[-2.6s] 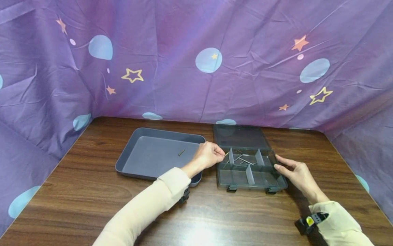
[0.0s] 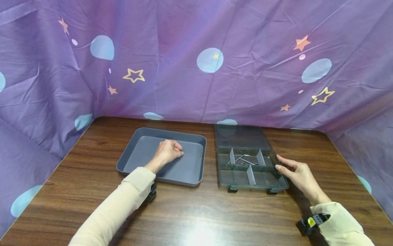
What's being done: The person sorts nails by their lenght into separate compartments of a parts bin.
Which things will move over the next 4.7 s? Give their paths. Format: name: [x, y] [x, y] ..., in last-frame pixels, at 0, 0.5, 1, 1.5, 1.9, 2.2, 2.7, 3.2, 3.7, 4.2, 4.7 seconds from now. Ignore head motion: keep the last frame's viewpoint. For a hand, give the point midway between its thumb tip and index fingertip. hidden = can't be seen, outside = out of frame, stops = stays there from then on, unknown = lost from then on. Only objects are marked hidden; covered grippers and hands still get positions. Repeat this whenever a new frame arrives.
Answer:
short metal nail: [184, 152] [182, 153] [182, 152] [187, 150] [201, 146] [212, 147] [224, 152] [229, 156] [229, 161] hidden hidden
left hand: [189, 151] [188, 153] [188, 153] [193, 150] [205, 149] [215, 151] [227, 155] [232, 158] [233, 158] [233, 159] [217, 148]

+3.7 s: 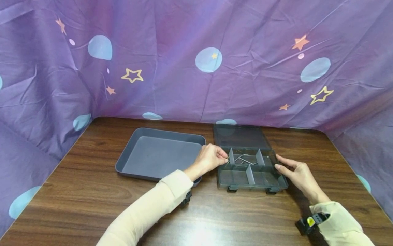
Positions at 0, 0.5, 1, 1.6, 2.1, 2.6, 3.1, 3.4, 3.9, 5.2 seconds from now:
short metal nail: [200, 155] [200, 155] [200, 155] [200, 155] [200, 155] [200, 155] [199, 155] [198, 154] [200, 147] [226, 156]
left hand: [232, 158] [232, 158] [216, 148] [200, 149] [206, 154] [206, 154] [205, 154] [203, 153] [204, 149] [230, 156]

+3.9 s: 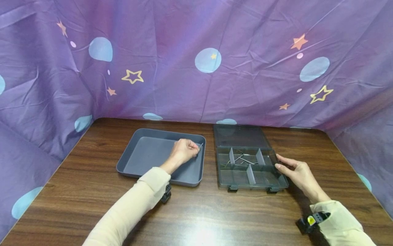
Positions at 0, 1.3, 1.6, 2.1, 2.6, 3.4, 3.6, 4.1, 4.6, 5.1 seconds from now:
short metal nail: [200, 147] [226, 156] [228, 163] [228, 163] hidden hidden hidden hidden hidden hidden
translucent gray parts bin lid: [241, 137] [241, 137] [241, 137] [241, 137] [241, 137] [241, 137] [241, 137] [242, 133] [247, 130] [252, 133]
left hand: [204, 149] [230, 156] [230, 156] [226, 146] [220, 135] [221, 133] [221, 135] [222, 131] [224, 126] [227, 125]
right hand: [280, 158] [280, 158] [280, 159] [280, 158] [282, 147] [273, 139] [271, 139] [272, 137] [279, 134] [286, 133]

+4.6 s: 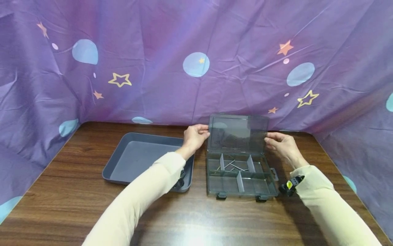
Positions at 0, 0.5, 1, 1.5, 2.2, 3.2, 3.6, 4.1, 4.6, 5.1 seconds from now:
translucent gray parts bin lid: [237, 134] [241, 136] [245, 146] [244, 159] [240, 168] stops
left hand: [214, 130] [216, 129] [217, 142] [217, 161] [217, 176] [217, 177] [216, 178] [216, 178] [216, 178] [216, 181]
right hand: [268, 137] [274, 137] [285, 148] [285, 166] [280, 178] [278, 180] [278, 181] [278, 182] [278, 183] [276, 184]

